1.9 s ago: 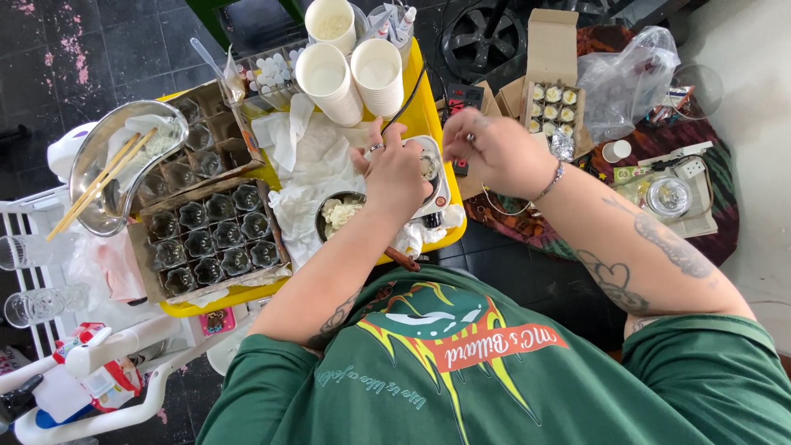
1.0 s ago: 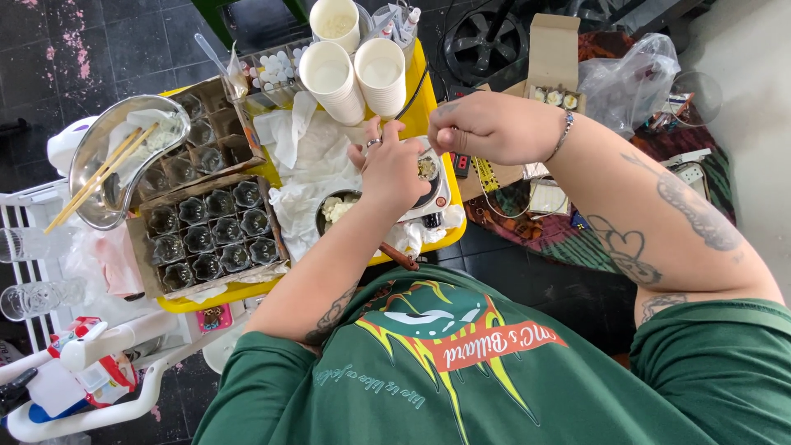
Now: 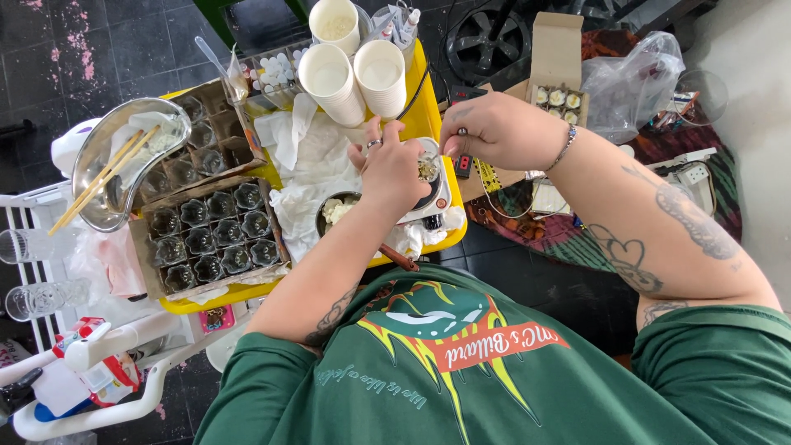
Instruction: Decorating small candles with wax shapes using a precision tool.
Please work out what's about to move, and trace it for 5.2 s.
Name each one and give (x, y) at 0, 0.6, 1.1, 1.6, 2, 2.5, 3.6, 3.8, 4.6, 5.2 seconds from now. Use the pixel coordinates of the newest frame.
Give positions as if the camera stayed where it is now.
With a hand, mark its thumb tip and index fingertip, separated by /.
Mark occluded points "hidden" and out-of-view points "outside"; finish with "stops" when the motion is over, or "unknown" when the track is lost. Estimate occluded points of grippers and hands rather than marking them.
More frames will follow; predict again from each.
thin metal tool with ball end: (446, 145) (449, 149) (470, 148) (377, 213) (344, 229) (370, 232) (399, 218) (402, 217) (395, 220) (383, 234)
small clear glass with gold bits: (424, 168) (424, 166) (427, 161) (343, 209) (332, 235) (352, 232) (372, 231) (374, 232) (367, 232) (365, 232)
left hand: (419, 189)/(420, 162) (418, 188)/(418, 162) (433, 185)/(427, 150) (355, 223)/(329, 195) (345, 242)/(320, 224) (357, 248)/(347, 223) (374, 248)/(368, 223) (378, 248)/(368, 225) (372, 249)/(358, 227) (374, 245)/(352, 221)
right hand: (450, 151)/(449, 145) (449, 153)/(449, 147) (502, 138)/(495, 144) (392, 226)/(395, 223) (343, 233)/(341, 228) (372, 239)/(369, 237) (417, 218)/(406, 220) (420, 219)/(410, 220) (411, 218)/(400, 221) (394, 233)/(389, 235)

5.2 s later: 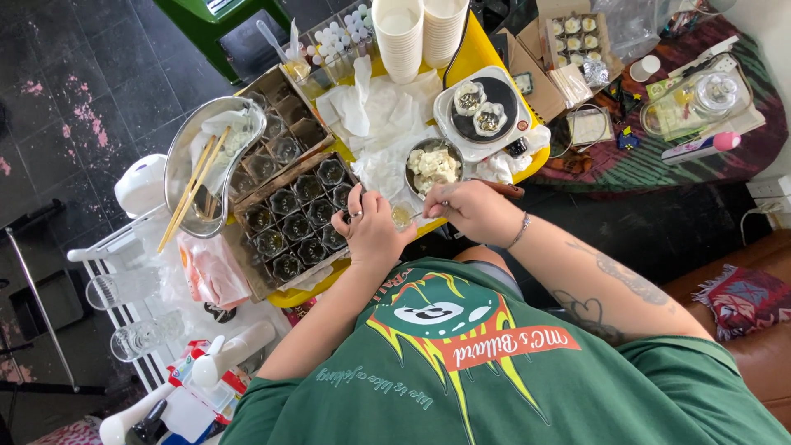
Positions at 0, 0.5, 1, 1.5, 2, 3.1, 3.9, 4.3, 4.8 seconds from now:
thin metal tool with ball end: (424, 211) (426, 214) (425, 214) (432, 184) (456, 155) (463, 146) (471, 149) (465, 147) (467, 135)
small clear glass with gold bits: (400, 215) (402, 216) (401, 216) (390, 210) (398, 199) (413, 200) (410, 191) (406, 194) (404, 197)
left hand: (413, 226)/(385, 207) (415, 225)/(386, 209) (415, 227)/(386, 209) (395, 228)/(379, 199) (403, 219)/(391, 186) (417, 224)/(405, 185) (419, 210)/(395, 179) (412, 214)/(390, 181) (409, 221)/(391, 189)
right hand: (434, 208)/(430, 211) (434, 210)/(429, 212) (439, 215)/(435, 215) (444, 176)/(442, 182) (473, 150)/(475, 137) (483, 120)/(483, 134) (495, 123)/(489, 144) (492, 122)/(482, 141) (496, 106)/(489, 123)

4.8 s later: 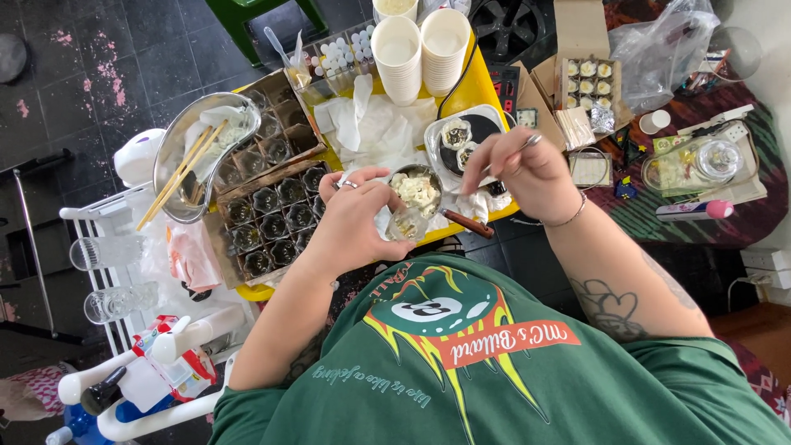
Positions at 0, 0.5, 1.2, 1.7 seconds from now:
thin metal tool with ball end: (476, 179) (479, 185) (484, 181) (477, 201)
small clear glass with gold bits: (407, 225) (406, 225) (400, 213) (396, 208)
left hand: (407, 249)/(395, 214) (405, 249)/(393, 215) (407, 231)/(389, 208) (415, 217)/(382, 203)
right hand: (508, 157)/(499, 171) (514, 163)/(504, 175) (537, 172)/(521, 173) (514, 204)/(508, 208)

